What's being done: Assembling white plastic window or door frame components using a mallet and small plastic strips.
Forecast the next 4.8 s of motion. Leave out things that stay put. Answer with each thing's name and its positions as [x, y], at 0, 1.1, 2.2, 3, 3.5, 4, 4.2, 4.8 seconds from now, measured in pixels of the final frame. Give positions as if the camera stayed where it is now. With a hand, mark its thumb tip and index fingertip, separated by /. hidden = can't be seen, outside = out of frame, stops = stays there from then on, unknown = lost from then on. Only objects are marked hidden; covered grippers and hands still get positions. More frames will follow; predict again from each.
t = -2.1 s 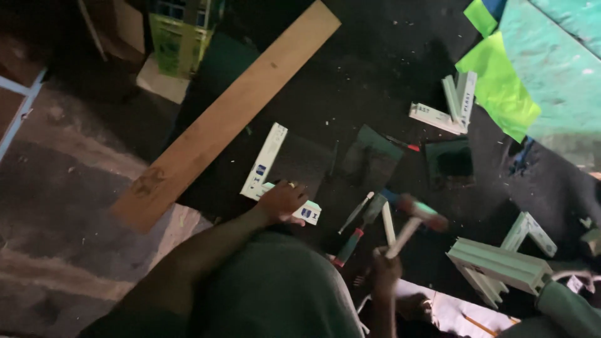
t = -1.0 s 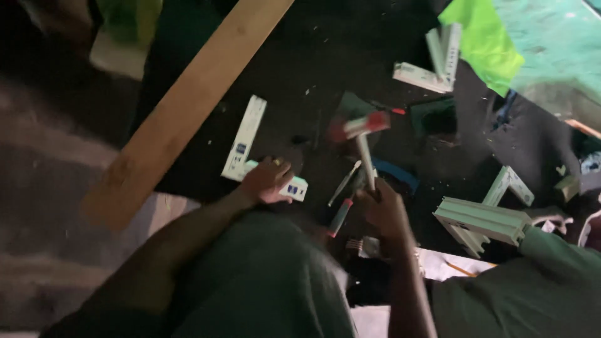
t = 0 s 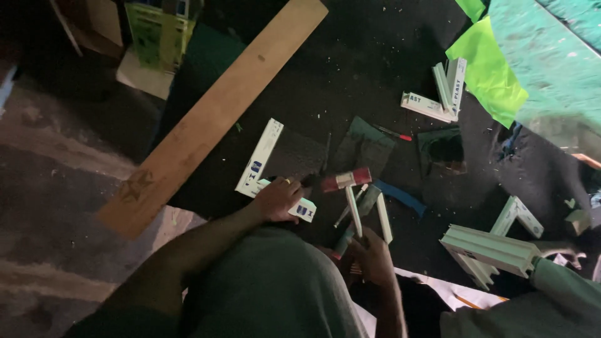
red-headed mallet: [352, 204] [327, 180] [340, 172] [352, 188] [383, 212] [402, 202] [408, 203] [421, 193]
white L-shaped frame corner with glass pane: [257, 187] [267, 192] [262, 194] [268, 197] [263, 205] [255, 196] [256, 200] [263, 203]
left hand: [295, 223]/[302, 192] [278, 212]/[273, 182] [273, 213]/[273, 174] [286, 203]/[277, 163] [291, 174]/[301, 143] [277, 170]/[273, 130] [274, 166]/[266, 130] [271, 152]/[268, 131]
right hand: [351, 241]/[353, 235] [333, 220]/[333, 224] [333, 213]/[337, 214] [343, 219]/[345, 226] [362, 236]/[362, 239] [382, 220]/[383, 219] [394, 226]/[398, 222] [297, 148]/[299, 142]

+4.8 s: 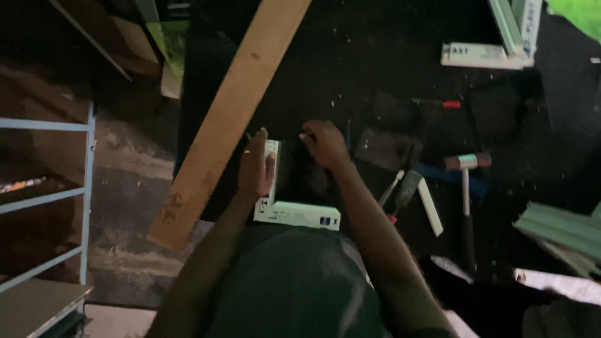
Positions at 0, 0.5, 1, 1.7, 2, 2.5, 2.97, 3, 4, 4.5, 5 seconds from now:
white L-shaped frame corner with glass pane: [272, 209] [272, 204] [271, 205] [270, 203] [267, 206] [272, 197] [269, 202] stops
small white plastic strip: [430, 207] [430, 207] [430, 207] [430, 207] [430, 207] [429, 182] [409, 164] [400, 162] [286, 161] [281, 163] [281, 162]
left hand: [272, 152]/[263, 129] [272, 148]/[261, 128] [272, 147]/[263, 130] [280, 155]/[264, 124] [279, 153]/[264, 123] [281, 149]/[260, 121] [271, 154]/[253, 128] [271, 155]/[253, 129] [275, 165]/[260, 137] [275, 166]/[261, 139] [269, 162]/[261, 139]
right hand: [303, 137]/[305, 129] [304, 138]/[305, 139] [306, 141]/[308, 142] [299, 141]/[300, 138] [299, 144]/[300, 136] [419, 188]/[437, 178] [415, 157]/[400, 162] [406, 154]/[391, 158] [282, 168]/[297, 152] [279, 168]/[296, 138] [281, 163]/[284, 123]

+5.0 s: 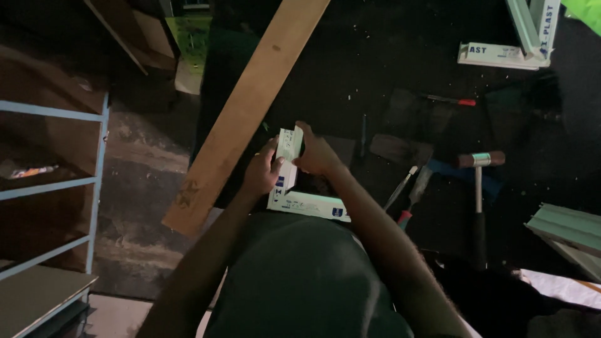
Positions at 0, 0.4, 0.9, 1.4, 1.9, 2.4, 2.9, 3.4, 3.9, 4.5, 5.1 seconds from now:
red-headed mallet: [479, 190] [479, 190] [479, 190] [479, 190] [479, 190] [479, 190] [484, 174] [497, 185] [490, 177] [448, 167] [361, 175]
white L-shaped frame corner with glass pane: [283, 199] [282, 201] [283, 200] [283, 200] [285, 193] [285, 192] [285, 189] [313, 186] [315, 190] [330, 192] [324, 196]
small white plastic strip: [295, 159] [298, 162] [299, 158] [295, 161] [296, 154] [296, 153] [293, 152] [298, 153] [300, 163] [306, 173] [296, 177]
left hand: [282, 160]/[276, 136] [283, 160]/[277, 137] [283, 160]/[277, 137] [283, 159]/[278, 136] [283, 156]/[278, 136] [288, 157]/[281, 136] [300, 150]/[274, 125] [299, 150]/[255, 133] [296, 170]/[307, 156] [310, 195]/[309, 165] [304, 197]/[306, 169]
right hand: [294, 161]/[299, 122] [296, 148]/[304, 130] [297, 146]/[306, 127] [294, 149]/[298, 129] [294, 144]/[300, 123] [303, 143]/[304, 130] [459, 197]/[483, 198] [464, 205]/[484, 209] [476, 203]/[503, 203] [428, 205]/[432, 193] [380, 209]/[386, 204]

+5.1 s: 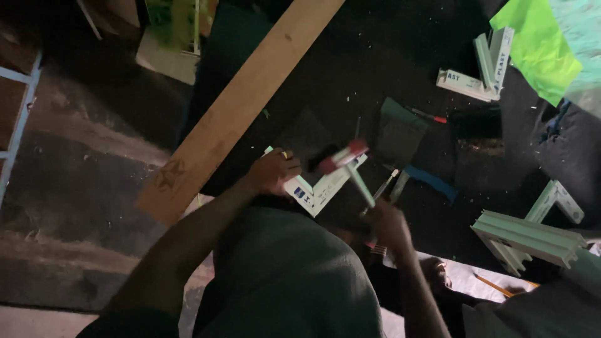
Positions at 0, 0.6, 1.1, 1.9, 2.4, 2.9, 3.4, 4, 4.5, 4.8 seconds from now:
red-headed mallet: [358, 181] [345, 196] [363, 189] [351, 122] [348, 112] [362, 117] [364, 189] [350, 196] [341, 205] [364, 183]
white L-shaped frame corner with glass pane: [312, 200] [305, 193] [306, 189] [286, 189] [282, 191] [283, 190] [288, 187] [307, 196] [305, 201] [305, 196]
small white plastic strip: [295, 177] [295, 160] [296, 148] [298, 145] [293, 146] [284, 147] [285, 157] [294, 169] stops
left hand: [292, 199]/[297, 171] [281, 172]/[297, 161] [306, 158]/[277, 118] [299, 156]/[281, 124] [297, 157]/[279, 125] [294, 158]/[270, 130] [265, 177]/[289, 144] [285, 183]/[291, 159] [287, 187]/[289, 162] [287, 189]/[288, 162]
right hand: [365, 215]/[368, 212] [353, 229]/[355, 226] [354, 227]/[355, 223] [372, 145]/[366, 133] [369, 140]/[369, 136] [366, 155]/[368, 152] [359, 224]/[365, 217] [356, 223]/[358, 218] [347, 230]/[350, 230] [346, 217]/[357, 212]

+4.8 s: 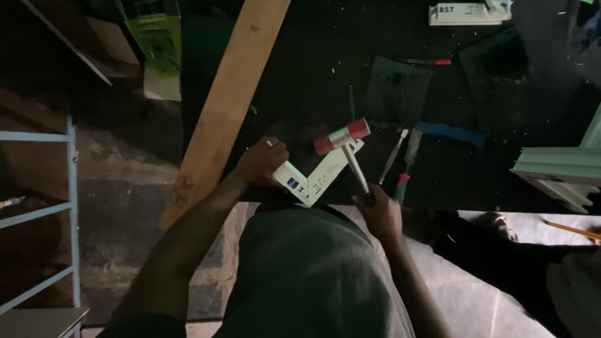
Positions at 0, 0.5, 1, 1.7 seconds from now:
red-headed mallet: [354, 163] [355, 153] [361, 156] [335, 179]
right hand: [355, 202]/[366, 194] [360, 191]/[366, 187] [365, 191]/[373, 182] [357, 202]/[359, 199]

